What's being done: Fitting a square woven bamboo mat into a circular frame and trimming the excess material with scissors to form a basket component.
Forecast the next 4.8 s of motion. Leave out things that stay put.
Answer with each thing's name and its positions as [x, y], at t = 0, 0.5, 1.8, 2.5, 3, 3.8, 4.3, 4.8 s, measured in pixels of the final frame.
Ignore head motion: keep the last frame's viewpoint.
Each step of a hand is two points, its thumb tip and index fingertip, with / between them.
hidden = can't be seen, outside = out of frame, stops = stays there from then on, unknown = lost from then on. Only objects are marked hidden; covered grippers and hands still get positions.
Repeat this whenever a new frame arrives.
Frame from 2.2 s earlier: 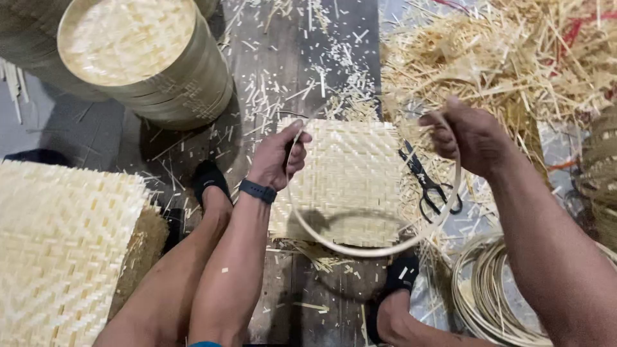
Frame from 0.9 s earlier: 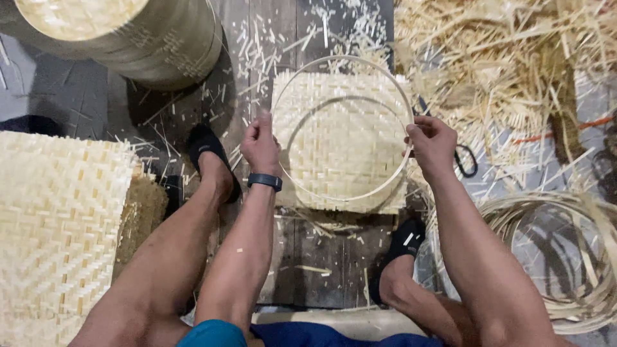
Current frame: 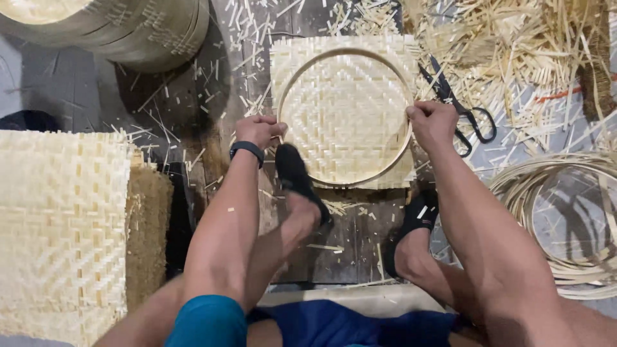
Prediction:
thin bamboo hoop: [345, 117] [343, 117] [349, 121] [340, 132] [341, 139] [340, 131] [351, 141] [349, 133]
woven bamboo mat: [343, 113] [343, 113] [352, 96] [344, 124] [341, 137] [340, 128] [351, 141] [349, 136]
black scissors: [455, 106] [455, 106] [455, 106] [455, 106] [455, 106] [455, 106] [455, 106] [500, 86]
left hand: [283, 127]/[277, 124] [281, 126]/[275, 123] [347, 55]/[343, 60] [321, 64]/[315, 76] [286, 85]/[286, 94] [263, 109]/[271, 116] [292, 99]/[284, 113] [388, 132]/[358, 100]
right hand: [410, 108]/[415, 103] [406, 109]/[407, 108] [357, 57]/[352, 47] [381, 72]/[380, 91] [409, 87]/[404, 94] [417, 106]/[394, 117] [423, 133]/[421, 145] [443, 165]/[446, 160]

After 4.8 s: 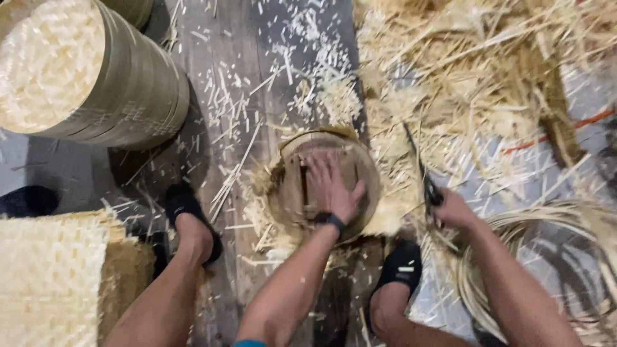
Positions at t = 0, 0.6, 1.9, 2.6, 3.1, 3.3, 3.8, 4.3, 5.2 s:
thin bamboo hoop: [324, 187] [320, 189] [314, 191] [320, 195] [318, 196] [313, 194] stops
woven bamboo mat: [324, 190] [320, 191] [314, 192] [320, 195] [318, 196] [313, 193] stops
round wooden mold: [324, 187] [320, 188] [314, 191] [321, 194] [318, 195] [314, 193] stops
black scissors: [426, 181] [392, 166] [395, 163] [372, 158] [367, 154] [381, 158] [374, 160] [383, 170] [375, 165]
left hand: [361, 185]/[327, 155] [354, 194]/[334, 158] [353, 211]/[324, 175] [337, 232]/[338, 191] [316, 231]/[332, 202] [316, 228]/[326, 197] [341, 213]/[323, 168] [343, 217]/[331, 169] [329, 231]/[328, 180]
right hand: [430, 207]/[435, 199] [397, 190]/[422, 191] [417, 178]/[423, 176] [393, 175]/[409, 174] [390, 173]/[403, 165] [410, 166]/[416, 171] [395, 180]/[404, 177] [398, 194]/[408, 197] [392, 188]/[403, 177]

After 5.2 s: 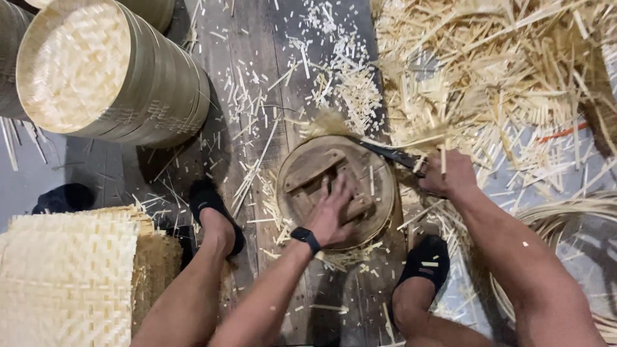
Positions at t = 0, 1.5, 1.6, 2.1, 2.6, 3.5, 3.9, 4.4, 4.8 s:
thin bamboo hoop: [335, 193] [336, 195] [337, 195] [336, 200] [341, 201] [340, 203] [339, 203] [351, 194] [344, 169]
round wooden mold: [335, 193] [336, 194] [337, 195] [336, 200] [341, 201] [342, 203] [339, 203] [351, 194] [344, 169]
black scissors: [401, 159] [418, 163] [408, 159] [408, 155] [449, 122] [475, 140] stops
ragged woven bamboo offcut: hidden [406, 145] [421, 124] [375, 65] [379, 57] [369, 61] stops
left hand: [354, 228]/[352, 176] [360, 232]/[347, 185] [360, 232]/[348, 185] [337, 230]/[353, 196] [341, 245]/[356, 209] [366, 147]/[354, 140] [296, 166]/[294, 165] [304, 218]/[302, 221] [325, 221]/[322, 224]
right hand: [421, 183]/[434, 171] [434, 168]/[452, 168] [425, 162]/[433, 163] [429, 172]/[444, 165] [459, 156]/[476, 146] [388, 213]/[395, 219] [481, 161]/[470, 155] [403, 214]/[409, 211] [399, 190]/[403, 191]

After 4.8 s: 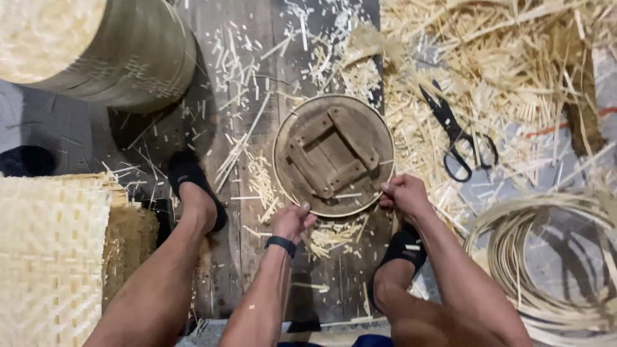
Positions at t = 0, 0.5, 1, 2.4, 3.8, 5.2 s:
thin bamboo hoop: [334, 156] [356, 137] [311, 107] outside outside outside
woven bamboo mat: hidden [351, 131] [313, 106] outside outside outside
round wooden mold: [334, 156] [364, 142] [399, 202] [327, 153] stops
woven bamboo mat: hidden hidden hidden [10, 287] [10, 287] [6, 264]
left hand: [308, 207]/[304, 210] [323, 178]/[304, 170] [233, 96]/[236, 99] [137, 48]/[154, 41] [65, 81]/[43, 57] [117, 248]/[105, 236]
right hand: [384, 183]/[387, 185] [368, 149]/[361, 136] [427, 173]/[389, 165] [396, 214]/[396, 215] [402, 201]/[405, 202] [394, 209]/[399, 215]

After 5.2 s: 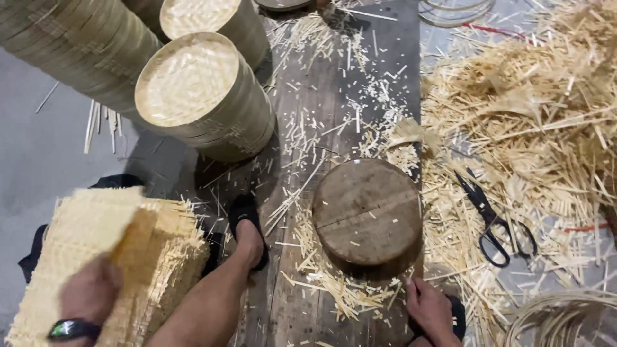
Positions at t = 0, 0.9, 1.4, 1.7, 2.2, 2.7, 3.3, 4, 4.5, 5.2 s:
woven bamboo mat: [82, 255] [366, 211] [363, 201] [381, 204] [359, 213] [344, 207] [369, 214] stops
thin bamboo hoop: hidden hidden hidden hidden hidden outside outside [407, 194] [389, 168] [365, 208]
left hand: [158, 267]/[149, 255] [306, 212]/[293, 206] [314, 214]/[310, 215] [352, 248]/[355, 247] [311, 216]/[295, 219] [300, 211]/[287, 210] [352, 182]/[327, 155] [323, 155]/[323, 169] [389, 204]/[387, 193] [311, 201]/[307, 200]
right hand: [409, 280]/[413, 288] [419, 235]/[424, 232] [353, 239]/[357, 211] [356, 243]/[361, 217] [450, 246]/[468, 226] outside outside [499, 146]/[496, 177] [443, 168]/[420, 165] [423, 210]/[430, 206]

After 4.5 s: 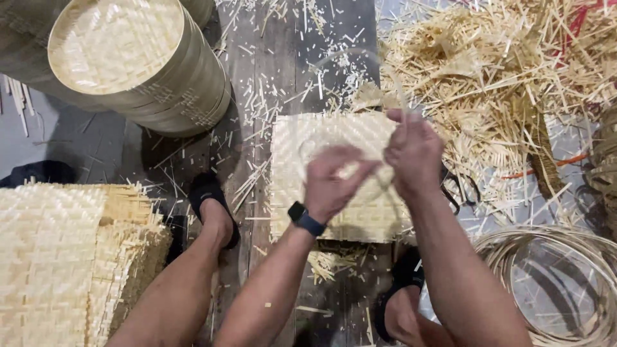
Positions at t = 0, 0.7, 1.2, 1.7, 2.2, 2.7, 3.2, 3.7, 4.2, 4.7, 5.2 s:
woven bamboo mat: [339, 176] [339, 176] [339, 176] [339, 176] [339, 176] [342, 159] [337, 170] [331, 181] [330, 182] [341, 137] [329, 172]
thin bamboo hoop: [355, 120] [328, 166] [331, 169] [336, 177] [332, 183] [339, 172] [337, 174] [331, 183] [330, 183] [341, 137] [329, 172]
left hand: [358, 156]/[354, 146] [272, 166]/[267, 166] [274, 175]/[271, 163] [280, 178]/[275, 174] [279, 179]/[275, 176] [329, 119]/[330, 122] [329, 119]/[323, 129] [327, 127]/[317, 138] [287, 142]/[284, 154] [256, 134]/[260, 145] [270, 155]/[274, 169]
right hand: [406, 115]/[383, 116] [381, 162]/[387, 158] [384, 168]/[387, 164] [388, 170]/[393, 166] [387, 177]/[392, 173] [310, 229]/[310, 198] [340, 120]/[343, 128] [367, 134]/[367, 149] [367, 136]/[366, 154] [442, 124]/[450, 132] [371, 184]/[376, 186]

